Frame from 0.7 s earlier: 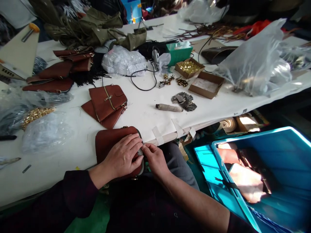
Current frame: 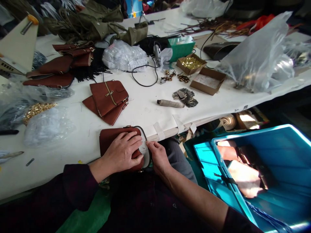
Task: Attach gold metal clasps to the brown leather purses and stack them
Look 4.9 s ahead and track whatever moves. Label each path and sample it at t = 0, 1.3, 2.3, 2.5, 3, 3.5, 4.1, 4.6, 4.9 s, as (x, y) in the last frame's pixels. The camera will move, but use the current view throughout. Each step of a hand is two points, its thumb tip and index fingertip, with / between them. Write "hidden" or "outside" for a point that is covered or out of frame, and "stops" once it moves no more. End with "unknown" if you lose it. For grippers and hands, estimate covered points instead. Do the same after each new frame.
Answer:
brown leather purse: (121, 148) (117, 144) (116, 145) (116, 145) (116, 145) (117, 144) (115, 143) stops
hand tool with grey wrapped handle: (171, 104) (171, 104) (171, 104) (171, 104) (171, 104) (165, 104) (143, 125) (148, 130) (144, 136)
left hand: (141, 153)/(144, 142) (132, 149)/(139, 143) (132, 148)/(137, 143) (132, 148)/(137, 146) (134, 149)/(140, 147) (133, 148)/(140, 147) stops
right hand: (147, 140)/(148, 148) (178, 95)/(181, 93) (141, 144)/(140, 142) (140, 145)/(139, 143) (143, 142)/(140, 139) (155, 105)/(157, 100) (121, 122)/(133, 129) (127, 130)/(136, 136) (121, 138)/(130, 144)

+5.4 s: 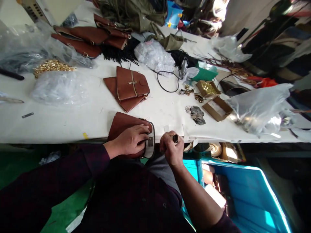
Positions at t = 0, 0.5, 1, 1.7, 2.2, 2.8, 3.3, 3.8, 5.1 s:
brown leather purse: (130, 131) (147, 163) (172, 174) (160, 159) (159, 152) (161, 153) (163, 153) (169, 146) (154, 152)
hand tool with grey wrapped handle: (173, 139) (173, 149) (158, 139) (158, 126) (165, 122) (161, 133) (165, 128) (155, 132) (182, 106)
small metal backing plate: (151, 142) (158, 143) hidden hidden hidden hidden hidden hidden (156, 132)
left hand: (145, 141)/(149, 141) (155, 151)/(152, 150) (157, 154)/(151, 150) (148, 142)/(150, 148) (150, 140)/(149, 148) (153, 142)/(152, 148) (154, 144)/(151, 149) (154, 144)/(150, 151) (157, 134)/(148, 136)
right hand: (160, 135)/(162, 144) (162, 153)/(164, 153) (164, 150)/(163, 147) (143, 122)/(149, 132) (158, 113)/(158, 123) (148, 127)/(152, 134) (157, 119)/(161, 129) (148, 128)/(153, 137) (203, 143)/(197, 146)

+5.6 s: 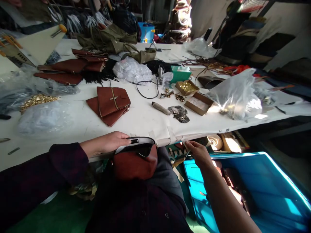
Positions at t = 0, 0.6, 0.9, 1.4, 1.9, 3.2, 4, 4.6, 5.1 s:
brown leather purse: (135, 162) (134, 168) (129, 171) (129, 171) (130, 171) (123, 172) (124, 176) (125, 174) (141, 169)
small piece of tape: (185, 144) (141, 148) (134, 148) (131, 151) hidden hidden hidden hidden hidden
left hand: (134, 145)/(130, 148) (138, 143)/(133, 150) (134, 143)/(129, 154) (134, 158)/(131, 156) (137, 154)/(130, 157) (129, 154)/(128, 153) (130, 154)/(126, 155) (125, 155)/(117, 159) (138, 150)/(128, 154)
right hand: (184, 141)/(183, 144) (144, 148)/(148, 150) (136, 150)/(140, 152) (134, 150)/(140, 152) (137, 149)/(141, 152) (131, 152)/(136, 146) (132, 159)/(136, 156) (176, 146)/(178, 152) (182, 139)/(182, 147)

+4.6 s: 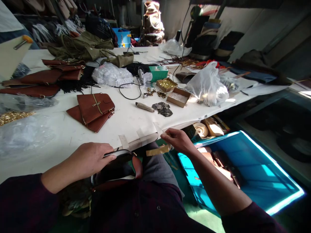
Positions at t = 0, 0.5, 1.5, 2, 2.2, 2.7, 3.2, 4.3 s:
brown leather purse: (117, 172) (130, 163) hidden hidden hidden hidden hidden hidden
brown leather purse: (95, 107) (95, 107) (95, 107) (95, 107) (95, 107) (92, 104) (125, 138) (124, 132)
left hand: (114, 154)/(107, 159) (125, 146)/(116, 153) (136, 139)/(144, 124) unknown
right hand: (160, 136)/(164, 142) (167, 130)/(170, 138) unknown

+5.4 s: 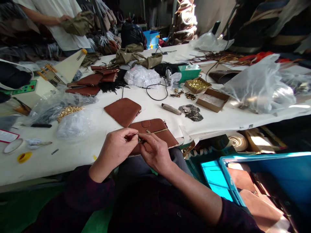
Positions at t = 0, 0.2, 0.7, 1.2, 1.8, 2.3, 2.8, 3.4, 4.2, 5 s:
brown leather purse: (153, 134) (153, 134) (153, 134) (145, 138) (142, 136) (142, 136) (145, 139) (145, 143) (150, 147) (147, 157)
gold metal clasp: (140, 138) (140, 140) (144, 137) (147, 131) (149, 129) (150, 130) (148, 129) (149, 128) (154, 136) (158, 139)
left hand: (137, 136)/(139, 132) (137, 134)/(139, 130) (134, 130)/(136, 127) (141, 130)/(140, 123) (149, 131)/(150, 126) (149, 132)/(150, 126) (145, 128)/(142, 122) (141, 132)/(145, 127) (149, 140)/(158, 132) (151, 146)/(155, 143)
right hand: (140, 146)/(135, 136) (141, 142)/(136, 139) (144, 141)/(145, 142) (149, 128)/(151, 130) (150, 129)/(151, 131) (150, 129)/(152, 131) (151, 129)/(152, 131) (149, 130)/(150, 133) (156, 139)/(156, 142) (155, 144)/(158, 143)

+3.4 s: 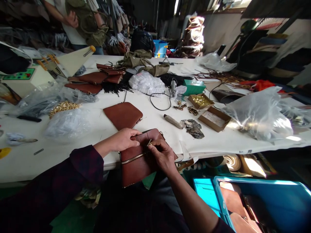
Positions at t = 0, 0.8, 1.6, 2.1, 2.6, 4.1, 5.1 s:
brown leather purse: (143, 157) (150, 166) (145, 180) (147, 182) (147, 181) (146, 168) (143, 170)
gold metal clasp: (150, 142) (156, 155) (159, 159) (160, 159) (160, 158) (148, 182) (148, 185)
left hand: (140, 144)/(145, 139) (149, 159)/(160, 150) (152, 168)/(155, 163) (154, 168)/(159, 166) (151, 167)/(159, 170) (143, 173)/(149, 172) (143, 176)/(143, 176)
right hand: (150, 145)/(150, 147) (158, 160)/(157, 162) (156, 165)/(159, 164) (159, 163)/(161, 163) (159, 164)/(162, 165) (153, 179)/(153, 167) (153, 180)/(149, 179)

